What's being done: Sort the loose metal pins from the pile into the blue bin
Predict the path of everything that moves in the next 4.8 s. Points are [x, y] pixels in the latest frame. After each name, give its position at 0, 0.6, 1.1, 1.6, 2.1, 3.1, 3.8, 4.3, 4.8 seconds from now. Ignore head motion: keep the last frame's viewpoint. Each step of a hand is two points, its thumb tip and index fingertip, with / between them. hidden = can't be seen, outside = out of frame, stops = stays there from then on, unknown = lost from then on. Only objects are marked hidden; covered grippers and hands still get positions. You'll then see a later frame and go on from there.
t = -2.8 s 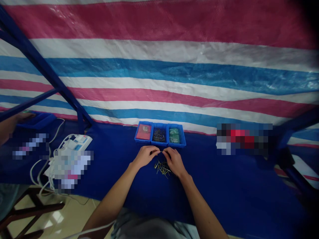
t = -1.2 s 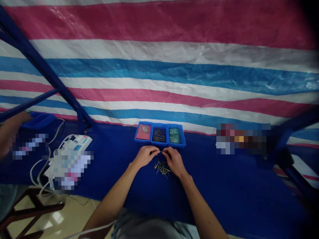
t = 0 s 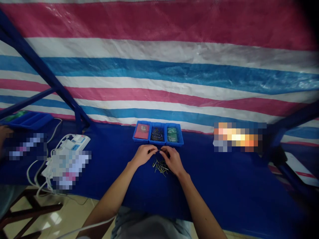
right hand: [161, 151]/[160, 150] [163, 150]/[161, 152] [162, 151]/[161, 152] [162, 150]/[162, 155] [163, 150]/[162, 153] [162, 151]/[161, 153] [161, 152]/[159, 154] [162, 150]/[162, 156] [161, 151]/[160, 154]

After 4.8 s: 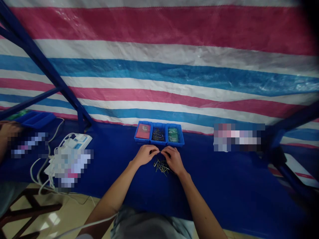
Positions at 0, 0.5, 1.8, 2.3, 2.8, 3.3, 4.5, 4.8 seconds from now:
thin metal pin: [160, 152] [161, 152] [160, 151] [161, 151] [161, 151] [161, 151] [152, 141] hidden
left hand: [159, 151]/[159, 153] [159, 151]/[159, 153] [159, 150]/[159, 153] [159, 150]/[159, 152] [159, 150]/[159, 152] [159, 151]/[159, 152] [151, 141]/[150, 140] [158, 150]/[158, 150]

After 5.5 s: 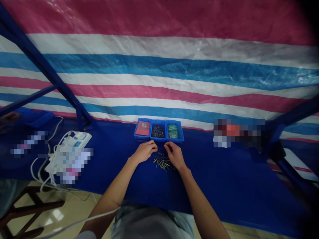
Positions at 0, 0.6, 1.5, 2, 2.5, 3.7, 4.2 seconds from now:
right hand: [166, 145]/[164, 147] [161, 151]/[161, 152] [162, 150]/[161, 149] [163, 148]/[160, 150] stops

